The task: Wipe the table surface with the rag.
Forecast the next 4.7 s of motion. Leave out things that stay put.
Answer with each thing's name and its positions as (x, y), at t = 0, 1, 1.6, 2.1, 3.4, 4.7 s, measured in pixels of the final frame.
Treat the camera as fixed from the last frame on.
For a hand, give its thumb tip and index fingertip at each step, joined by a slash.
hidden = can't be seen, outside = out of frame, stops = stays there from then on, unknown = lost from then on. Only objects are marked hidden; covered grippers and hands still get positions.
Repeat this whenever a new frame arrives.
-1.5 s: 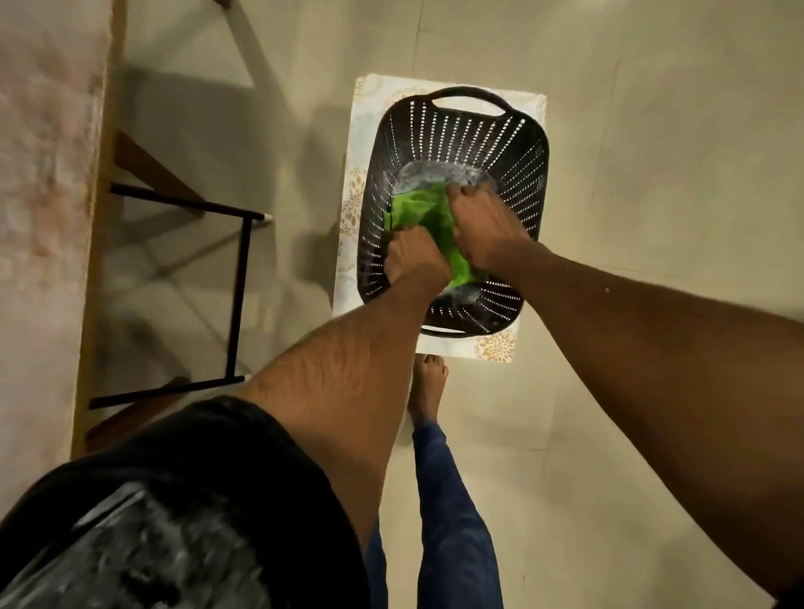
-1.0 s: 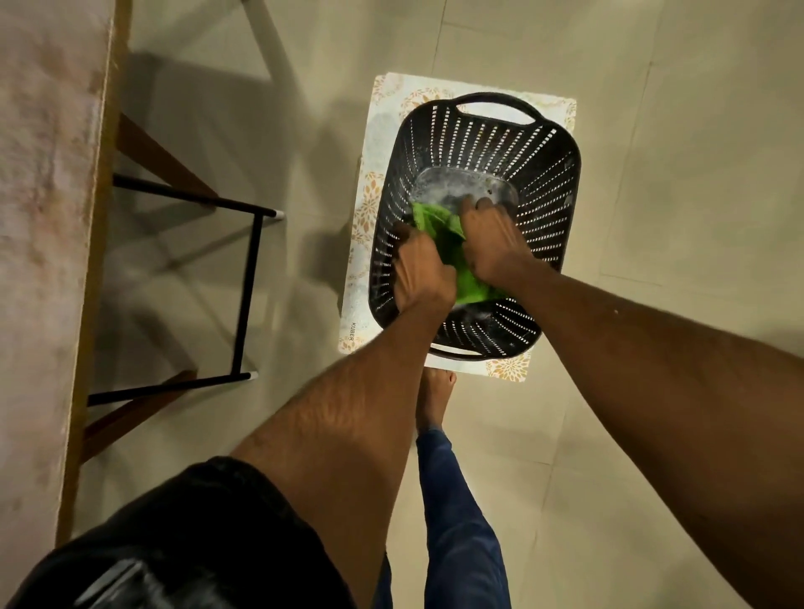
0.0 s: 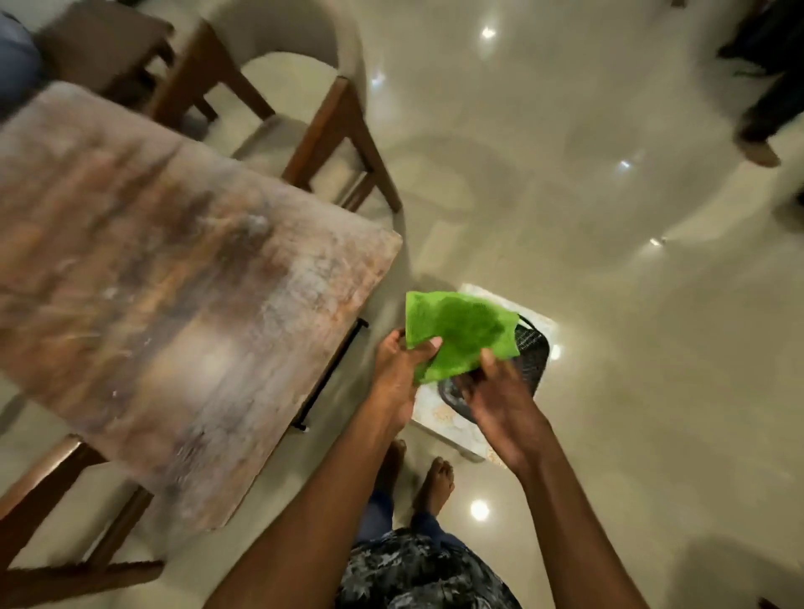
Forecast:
green cleaning rag: (460, 333) (187, 414) (183, 477) (152, 431) (214, 456) (126, 446)
left hand: (442, 345)/(434, 330) (166, 530)/(155, 521) (164, 530)/(141, 516) (153, 540)/(132, 533) (140, 491)/(113, 489) (213, 452)/(202, 453)
right hand: (481, 345)/(465, 326) (202, 441)/(183, 409) (167, 504)/(151, 473) (138, 450)/(125, 421) (208, 478)/(190, 445) (115, 481)/(86, 468)

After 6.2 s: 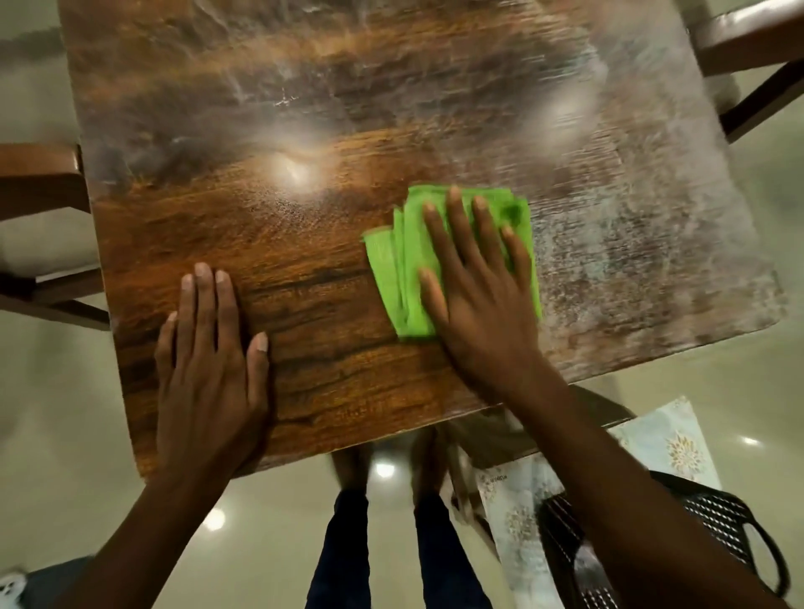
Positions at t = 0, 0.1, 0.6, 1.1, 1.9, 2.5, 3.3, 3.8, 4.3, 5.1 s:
green cleaning rag: (455, 261) (441, 193) (440, 366) (490, 205) (574, 252) (576, 165) (576, 164) (585, 266) (561, 229) (244, 419)
left hand: (253, 335)/(215, 277) (254, 335)/(215, 276) (254, 336)/(217, 276) (407, 254)/(373, 192) (431, 243)/(404, 184) (432, 245)/(405, 185) (435, 244)/(407, 183) (435, 246)/(409, 186) (435, 246)/(405, 189) (187, 308)/(185, 254)
right hand: (431, 269)/(444, 207) (415, 200)/(431, 138) (416, 389)/(430, 319) (471, 219)/(487, 156) (558, 263)/(583, 202) (572, 177)/(583, 119) (566, 167)/(575, 108) (575, 273)/(589, 212) (537, 243)/(553, 183) (197, 447)/(203, 378)

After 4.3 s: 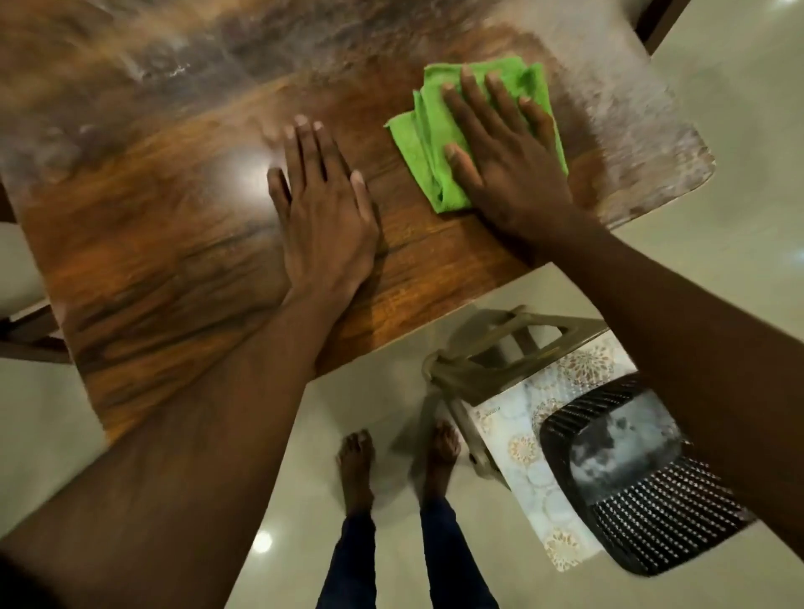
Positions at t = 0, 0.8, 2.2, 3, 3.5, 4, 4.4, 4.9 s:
green cleaning rag: (477, 133) (199, 385) (460, 189) stops
left hand: (352, 171)/(311, 122) (112, 270)/(101, 221) (632, 543)/(617, 425) unknown
right hand: (450, 146)/(453, 85) (158, 407)/(152, 342) outside unknown

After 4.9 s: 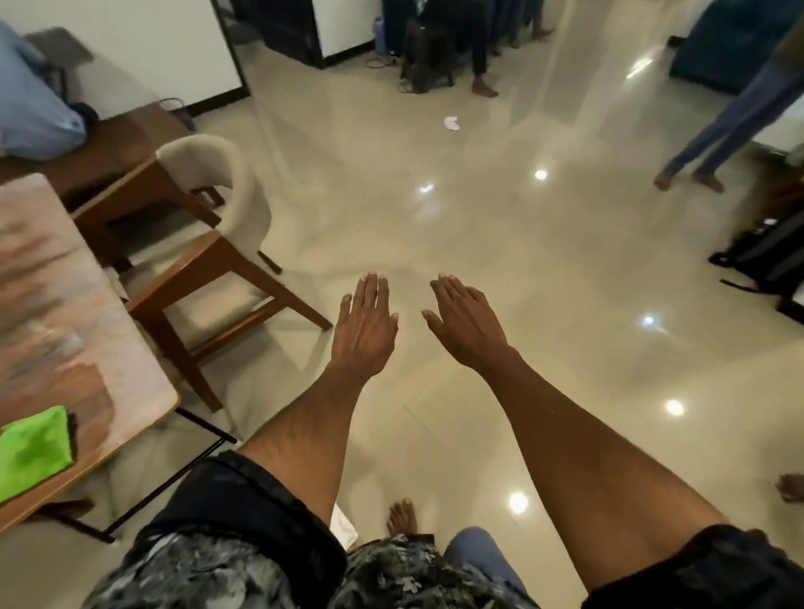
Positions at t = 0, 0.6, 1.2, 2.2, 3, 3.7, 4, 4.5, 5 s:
green cleaning rag: (31, 452) (31, 452) (31, 452) (31, 452) (66, 443) (77, 426) (112, 427) (67, 400) (133, 385)
left hand: (393, 313)/(378, 279) (293, 241)/(259, 229) (134, 270)/(98, 276) (24, 421)/outside (9, 496)/outside (32, 481)/(3, 505) (22, 484)/(2, 502) (60, 435)/(30, 456) (59, 438)/(34, 456)
right hand: (427, 310)/(436, 286) (321, 227)/(318, 215) (170, 238)/(158, 222) (7, 364)/outside (67, 458)/(29, 470) (70, 438)/(34, 447) (111, 438)/(77, 453) (61, 411)/(28, 419) (134, 394)/(97, 402)

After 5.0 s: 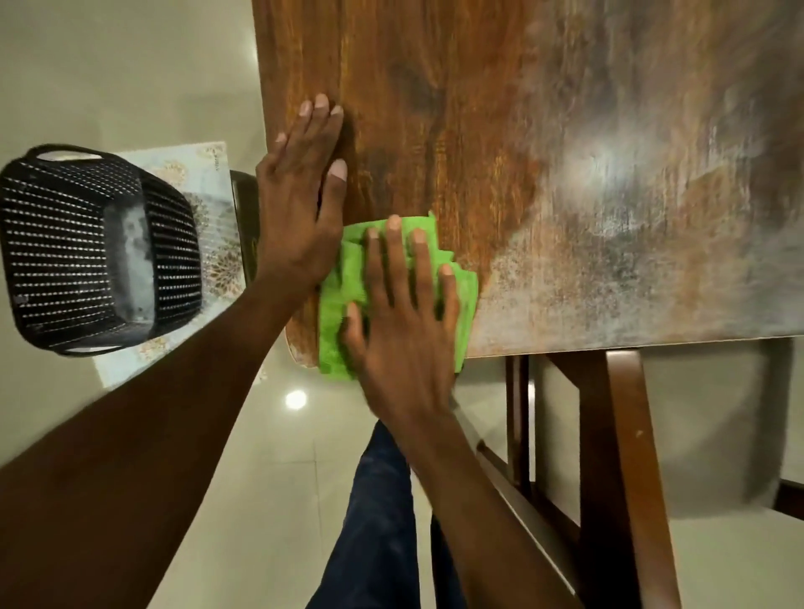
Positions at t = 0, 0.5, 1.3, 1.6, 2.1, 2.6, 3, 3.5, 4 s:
green cleaning rag: (396, 299) (496, 129) (483, 286) (586, 98) (528, 285) (546, 26) (517, 275) (573, 145) (528, 269)
left hand: (331, 157)/(331, 104) (348, 162)/(329, 100) (372, 170)/(349, 110) (452, 195)/(441, 131) (450, 196)/(440, 137) (450, 207)/(445, 136) (430, 190)/(429, 138) stops
right hand: (357, 303)/(386, 236) (458, 128)/(484, 60) (447, 288)/(491, 220) (546, 103)/(570, 33) (481, 282)/(513, 213) (504, 12)/outside (467, 270)/(499, 205) (530, 140)/(556, 73) (494, 259)/(529, 191)

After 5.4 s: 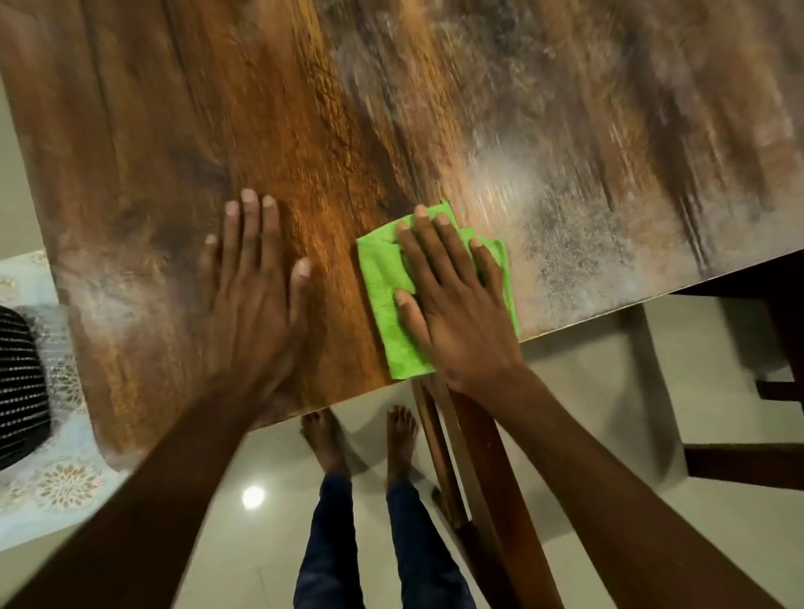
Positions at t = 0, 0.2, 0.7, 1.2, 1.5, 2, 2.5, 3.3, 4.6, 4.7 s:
green cleaning rag: (437, 291) (446, 270) (475, 292) (465, 261) (387, 123) (421, 302) (538, 273) (547, 235) (580, 210) (599, 248)
left hand: (301, 256)/(262, 197) (353, 250)/(323, 190) (372, 221)/(335, 163) (357, 217)/(329, 167) (356, 219)/(328, 165) (329, 215)/(320, 172) (352, 217)/(328, 170) (452, 197)/(426, 141) stops
right hand: (402, 292)/(414, 226) (414, 265)/(425, 203) (440, 293)/(452, 231) (428, 260)/(446, 192) (349, 126)/(349, 67) (371, 309)/(394, 240) (506, 275)/(521, 213) (503, 228)/(521, 166) (541, 198)/(555, 144) (557, 237)/(573, 181)

